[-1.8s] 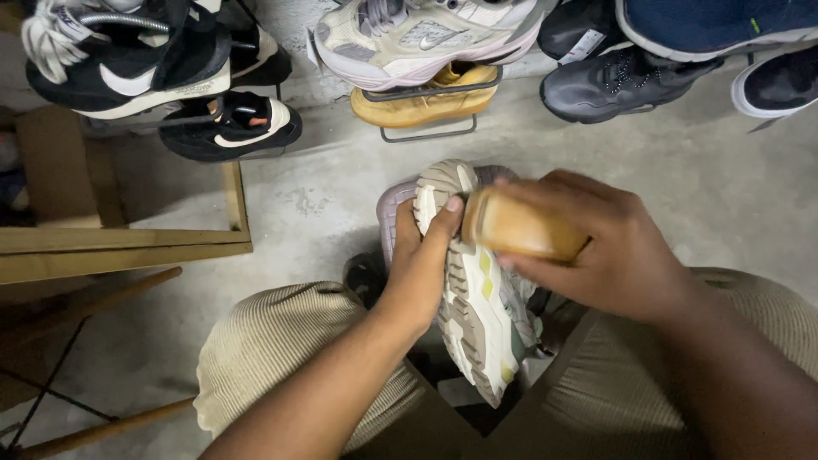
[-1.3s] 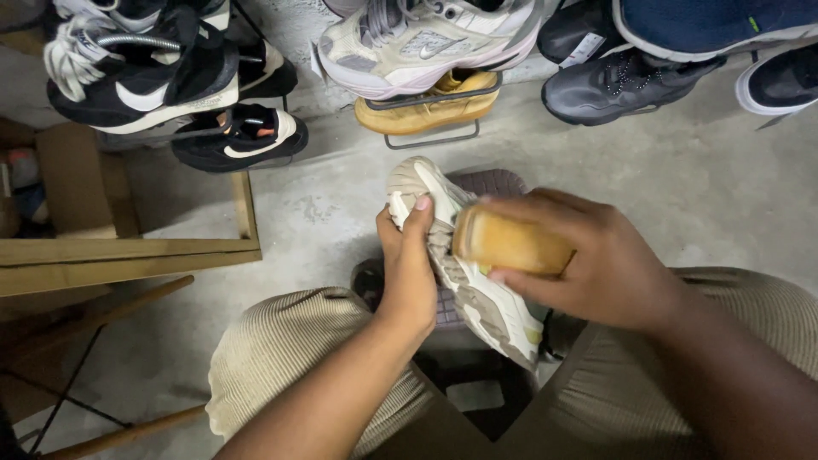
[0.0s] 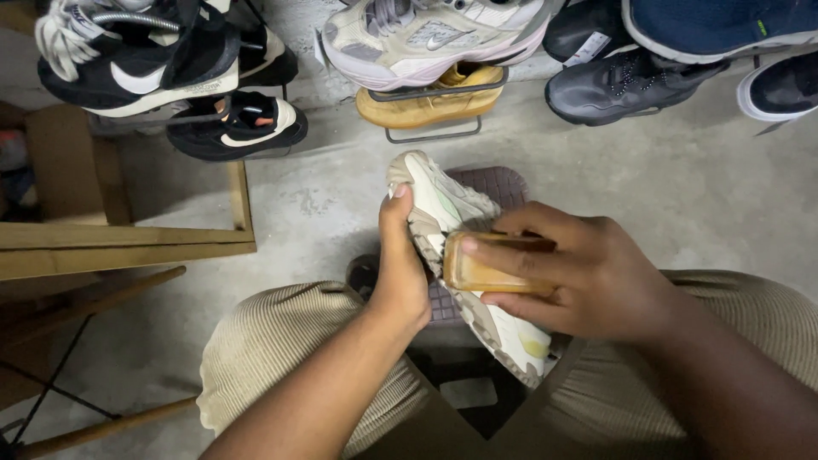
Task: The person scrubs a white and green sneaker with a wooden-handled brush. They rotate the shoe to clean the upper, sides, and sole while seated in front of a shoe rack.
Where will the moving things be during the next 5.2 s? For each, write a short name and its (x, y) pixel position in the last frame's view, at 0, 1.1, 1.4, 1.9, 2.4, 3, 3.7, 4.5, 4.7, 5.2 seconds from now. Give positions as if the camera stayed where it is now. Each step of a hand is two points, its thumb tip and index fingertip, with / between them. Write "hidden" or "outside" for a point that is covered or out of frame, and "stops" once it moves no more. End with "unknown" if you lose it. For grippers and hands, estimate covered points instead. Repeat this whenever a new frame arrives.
white and green sneaker: (473, 266) (475, 299) (480, 297) (477, 301) (479, 314) (472, 290) stops
wooden-handled brush: (504, 263) (499, 250) (504, 241) (522, 249) (524, 222) (530, 237) (522, 221) (503, 253) (517, 236) (515, 252)
left hand: (402, 190)/(463, 183) (432, 176)/(442, 192) (425, 177)/(442, 179) (418, 177)/(488, 202) (449, 191)/(505, 215) (440, 193)/(474, 215) (449, 199)/(447, 189) (446, 201)/(487, 250) (455, 201)/(444, 196) (450, 202)/(442, 190)
right hand: (491, 295)/(470, 245) (489, 287)/(467, 238) (486, 271)/(473, 224) (515, 280)/(485, 233) (517, 252)/(496, 188) (521, 270)/(492, 211) (507, 252)/(493, 190) (494, 291)/(468, 232) (510, 267)/(485, 212) (506, 288)/(478, 231)

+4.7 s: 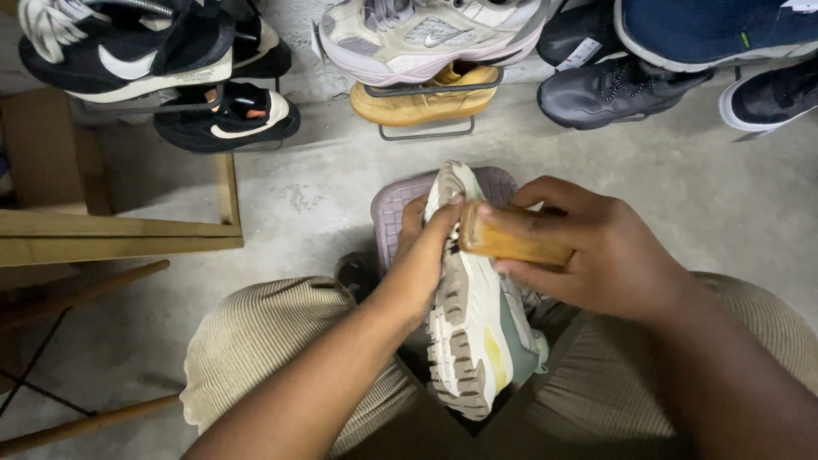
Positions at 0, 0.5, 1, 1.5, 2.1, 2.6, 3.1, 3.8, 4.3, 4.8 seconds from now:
wooden-handled brush: (516, 236) (514, 251) (519, 252) (541, 251) (528, 260) (509, 244) (500, 241) (508, 247) (514, 250) (527, 264)
left hand: (456, 200)/(441, 195) (450, 201)/(440, 189) (447, 198)/(429, 189) (439, 194)/(426, 187) (441, 193)/(427, 185) (438, 196)/(432, 189) (444, 197)/(454, 205) (442, 195)/(431, 192) (437, 190)/(443, 185) (431, 191)/(425, 187)
right hand: (508, 267)/(486, 211) (504, 287)/(479, 230) (510, 289)/(481, 227) (530, 287)/(496, 229) (520, 297)/(485, 239) (496, 278)/(476, 221) (484, 273)/(470, 216) (499, 277)/(476, 221) (502, 280)/(478, 223) (516, 300)/(484, 236)

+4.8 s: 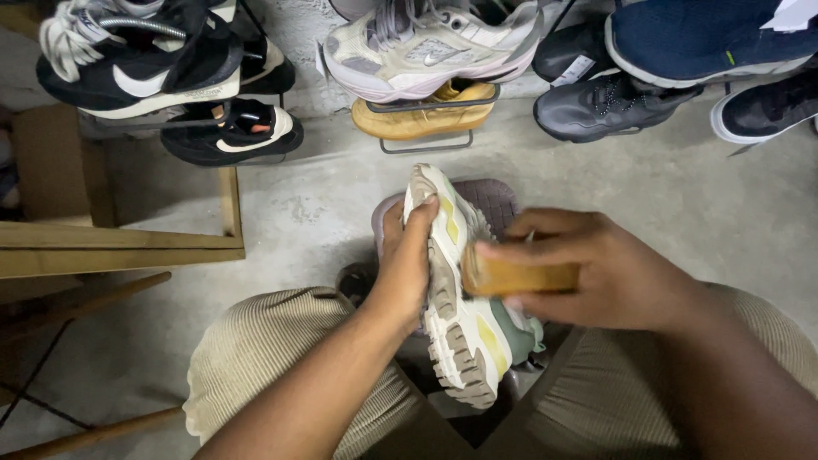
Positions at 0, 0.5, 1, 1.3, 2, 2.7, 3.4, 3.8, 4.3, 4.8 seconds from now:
white and green sneaker: (460, 286) (463, 292) (474, 296) (474, 296) (459, 309) (465, 347) (454, 355) (451, 359) (457, 357) (463, 336)
wooden-handled brush: (521, 270) (505, 256) (506, 227) (508, 225) (494, 271) (487, 248) (493, 246) (478, 267) (480, 287) (493, 234)
left hand: (428, 200)/(423, 196) (436, 204)/(435, 203) (442, 206)/(439, 198) (445, 204)/(436, 198) (440, 194)/(498, 221) (464, 234)/(512, 261) (407, 249)/(434, 249) (416, 262)/(437, 255) (455, 243)/(470, 227) (457, 238)/(466, 216)
right hand: (511, 305)/(480, 242) (498, 289)/(472, 233) (489, 259)/(483, 194) (491, 255)/(482, 196) (496, 280)/(486, 255) (494, 253)/(472, 228) (537, 245)/(469, 243) (520, 275)/(452, 284) (495, 299)/(452, 312) (532, 229)/(475, 221)

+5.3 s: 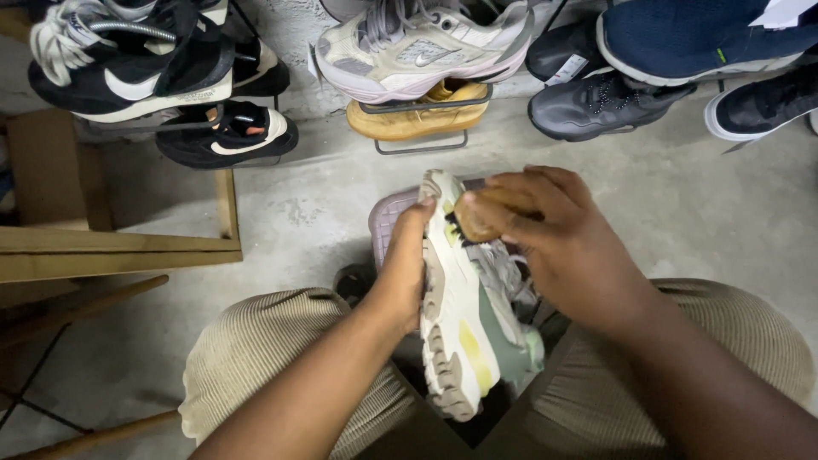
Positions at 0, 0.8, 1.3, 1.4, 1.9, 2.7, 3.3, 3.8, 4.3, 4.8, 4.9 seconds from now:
white and green sneaker: (470, 296) (433, 248) (421, 228) (424, 228) (418, 224) (428, 249) (411, 256) (426, 243) (419, 246) (415, 241) (412, 242)
wooden-handled brush: (491, 213) (486, 218) (485, 216) (494, 208) (475, 223) (506, 203) (474, 278) (494, 253) (496, 256) (493, 244) (487, 255)
left hand: (428, 202)/(465, 214) (388, 194)/(358, 176) (372, 195)/(329, 172) (376, 192)/(332, 174) (371, 198)/(328, 167) (387, 196)/(407, 207) (404, 224)/(377, 223) (427, 213)/(422, 192) (408, 218)/(397, 195) (405, 208)/(392, 198) (401, 208)/(391, 198)
right hand: (540, 227)/(471, 203) (514, 224)/(462, 213) (515, 222)/(463, 206) (527, 218)/(480, 193) (503, 229)/(464, 208) (506, 198)/(505, 176) (459, 301)/(446, 263) (482, 281)/(477, 239) (490, 292)/(476, 245) (480, 271)/(471, 231) (475, 283)/(463, 241)

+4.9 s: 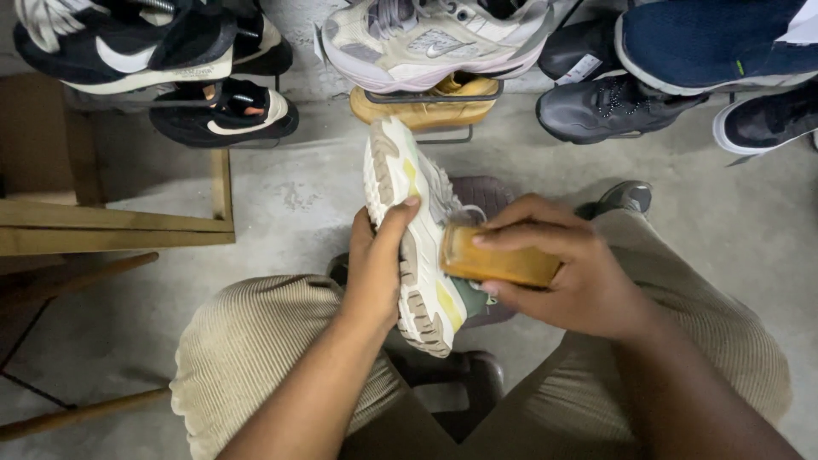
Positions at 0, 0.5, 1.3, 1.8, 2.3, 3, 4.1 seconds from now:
white and green sneaker: (419, 238) (423, 244) (428, 244) (409, 221) (368, 204) (378, 211) (427, 245)
left hand: (412, 202)/(399, 189) (428, 208)/(411, 185) (428, 206)/(409, 187) (422, 208)/(374, 200) (387, 208)/(327, 209) (381, 209)/(346, 207) (417, 209)/(403, 198)
right hand: (484, 285)/(476, 241) (477, 288)/(468, 241) (489, 298)/(476, 244) (488, 273)/(485, 230) (481, 266)/(485, 228) (471, 294)/(476, 246) (489, 283)/(484, 239)

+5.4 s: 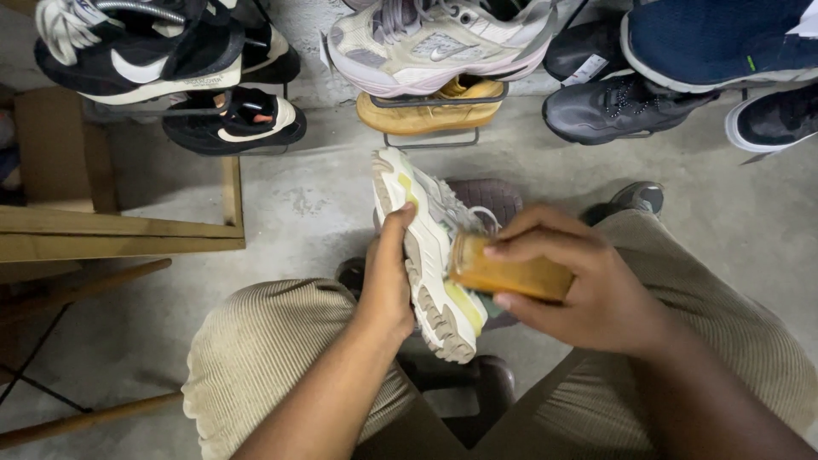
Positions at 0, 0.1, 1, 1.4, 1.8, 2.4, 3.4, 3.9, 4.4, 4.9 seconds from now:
white and green sneaker: (432, 253) (436, 256) (426, 247) (416, 242) (406, 239) (411, 245) (429, 254) (436, 258) (431, 257) (444, 261)
wooden-handled brush: (511, 268) (511, 263) (499, 262) (502, 280) (504, 264) (507, 263) (508, 280) (510, 267) (532, 271) (520, 246)
left hand: (411, 205)/(436, 201) (415, 208)/(446, 207) (412, 206)/(417, 199) (401, 207)/(396, 205) (386, 206)/(391, 197) (384, 207)/(411, 206) (403, 210)/(443, 204) (416, 211)/(441, 208) (406, 209)/(449, 207) (418, 213)/(453, 212)
right hand: (495, 300)/(486, 255) (497, 294)/(491, 248) (484, 285)/(481, 247) (487, 311)/(476, 266) (488, 293)/(488, 249) (491, 290)/(490, 248) (493, 313)/(485, 264) (495, 299)/(487, 250) (524, 309)/(511, 261) (504, 269)/(504, 231)

